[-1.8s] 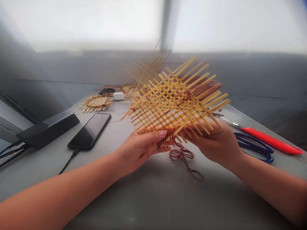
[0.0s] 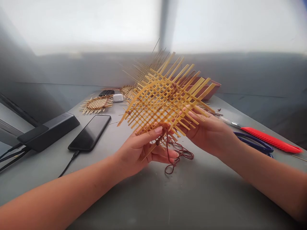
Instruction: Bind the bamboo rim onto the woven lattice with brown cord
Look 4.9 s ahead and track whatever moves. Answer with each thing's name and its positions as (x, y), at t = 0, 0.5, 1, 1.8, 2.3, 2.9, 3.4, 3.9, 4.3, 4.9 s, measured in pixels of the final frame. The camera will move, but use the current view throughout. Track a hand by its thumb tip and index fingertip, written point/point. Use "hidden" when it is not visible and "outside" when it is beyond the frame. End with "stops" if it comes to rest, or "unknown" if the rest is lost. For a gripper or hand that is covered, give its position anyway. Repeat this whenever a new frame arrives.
woven bamboo lattice with rim: (165, 102) (171, 102) (168, 102) (158, 98) stops
brown cord: (177, 152) (176, 152) (174, 149) (165, 148) (160, 148) (160, 148) (177, 133) (185, 124) (187, 124) (185, 126)
left hand: (165, 128)/(171, 130) (169, 131)/(177, 132) (167, 129)/(174, 130) (164, 125)/(167, 126) stops
right hand: (185, 112)/(186, 110) (179, 133)/(176, 135) (183, 118)/(180, 116) (174, 129)/(182, 131) (202, 88)/(210, 97) (178, 121)/(193, 126) (203, 92)/(208, 115) (220, 78)/(206, 102) (212, 85)/(217, 106) (191, 106)/(197, 115)

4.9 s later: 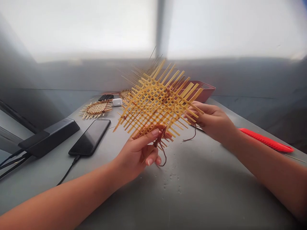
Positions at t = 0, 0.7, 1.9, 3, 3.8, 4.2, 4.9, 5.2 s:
woven bamboo lattice with rim: (157, 104) (154, 106) (148, 111) (145, 110) (150, 113) (148, 111) (155, 113) (155, 113)
brown cord: (182, 129) (184, 129) (166, 136) (165, 133) (174, 130) (176, 130) (175, 133) (176, 136)
left hand: (160, 130)/(164, 130) (158, 128)/(162, 127) (159, 128)/(163, 129) (156, 125)/(158, 124) (159, 126)/(162, 126) (155, 126)/(159, 125) (161, 130)/(169, 130) (160, 130)/(168, 130)
right hand: (187, 111)/(193, 119) (180, 126)/(179, 121) (162, 144)/(163, 143) (173, 136)/(171, 142) (179, 128)/(180, 134) (184, 126)/(186, 131) (174, 121)/(176, 130) (172, 123)/(175, 131)

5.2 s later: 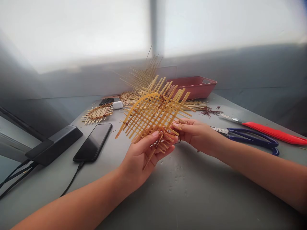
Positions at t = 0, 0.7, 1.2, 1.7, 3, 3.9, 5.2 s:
woven bamboo lattice with rim: (153, 115) (161, 117) (168, 117) (163, 113) (168, 100) (156, 112) (164, 111)
brown cord: (177, 137) (184, 139) (184, 142) (184, 144) (178, 137) (178, 148) (179, 146)
left hand: (159, 131)/(167, 131) (165, 136)/(170, 136) (168, 139)/(176, 140) (164, 135)/(171, 134) (162, 141)/(162, 128) (162, 131)/(157, 128) (168, 136)/(165, 132)
right hand: (171, 123)/(175, 132) (186, 114)/(193, 124) (181, 139)/(185, 144) (192, 145)/(192, 144) (178, 119)/(181, 128) (166, 142)/(164, 141) (166, 138)/(178, 145)

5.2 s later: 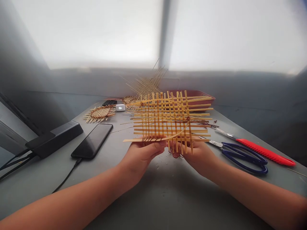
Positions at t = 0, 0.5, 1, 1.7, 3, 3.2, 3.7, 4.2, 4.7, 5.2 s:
woven bamboo lattice with rim: (166, 119) (164, 119) (158, 117) (156, 117) (149, 117) (150, 118) (149, 118) (153, 122) (151, 117) (153, 115)
brown cord: (176, 152) (174, 152) (176, 150) (178, 150) (168, 154) (168, 150) (172, 156) (162, 169) (159, 163) (167, 169)
left hand: (167, 141)/(165, 137) (166, 139)/(163, 136) (161, 137)/(156, 137) (159, 136)/(154, 136) (155, 135)/(152, 132) (157, 135)/(152, 133) (156, 136)/(152, 134) (161, 139)/(156, 134) (158, 136)/(154, 130) (159, 135)/(156, 134)
right hand: (166, 143)/(175, 151) (167, 143)/(169, 148) (172, 132)/(173, 134) (169, 137)/(174, 143) (180, 203)/(188, 212) (171, 167)/(167, 173) (174, 209)/(173, 218) (172, 167)/(172, 163) (158, 167)/(160, 172) (162, 151)/(164, 154)

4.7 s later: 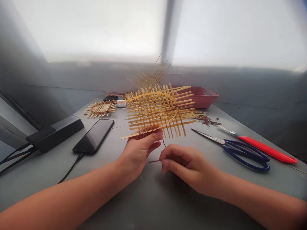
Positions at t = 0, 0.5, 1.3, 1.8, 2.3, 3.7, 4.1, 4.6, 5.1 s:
woven bamboo lattice with rim: (156, 112) (158, 109) (168, 120) (169, 119) (169, 120) (171, 115) (177, 117) (166, 113) (157, 113)
brown cord: (164, 158) (172, 165) (176, 171) (177, 171) (179, 172) (191, 155) (186, 157) (190, 165) (191, 167)
left hand: (164, 131)/(159, 126) (164, 130)/(161, 130) (173, 142)/(171, 142) (175, 143)/(173, 143) (181, 145)/(178, 142) (172, 133)/(168, 134) (176, 138)/(175, 137) (168, 130)/(167, 130) (162, 126)/(159, 131)
right hand: (163, 162)/(165, 167) (166, 146)/(169, 150) (180, 145)/(172, 146) (181, 143)/(176, 151) (185, 143)/(180, 155) (189, 139)/(184, 143) (185, 141)/(180, 145) (179, 146)/(172, 130) unknown

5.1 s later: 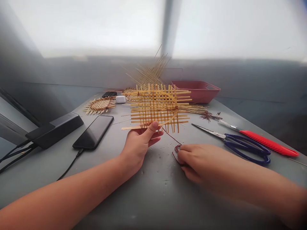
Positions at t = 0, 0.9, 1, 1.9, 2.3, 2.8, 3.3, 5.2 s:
woven bamboo lattice with rim: (156, 107) (167, 104) (167, 104) (169, 105) (164, 105) (165, 107) (168, 107) (169, 113)
brown cord: (190, 161) (191, 164) (190, 164) (186, 166) (184, 155) (192, 155) (187, 153) (190, 160)
left hand: (161, 121)/(158, 126) (168, 125)/(165, 129) (168, 126)/(165, 129) (169, 126)/(164, 126) (166, 123)/(163, 125) (167, 125)/(164, 126) (170, 127)/(165, 128) (165, 125)/(166, 131)

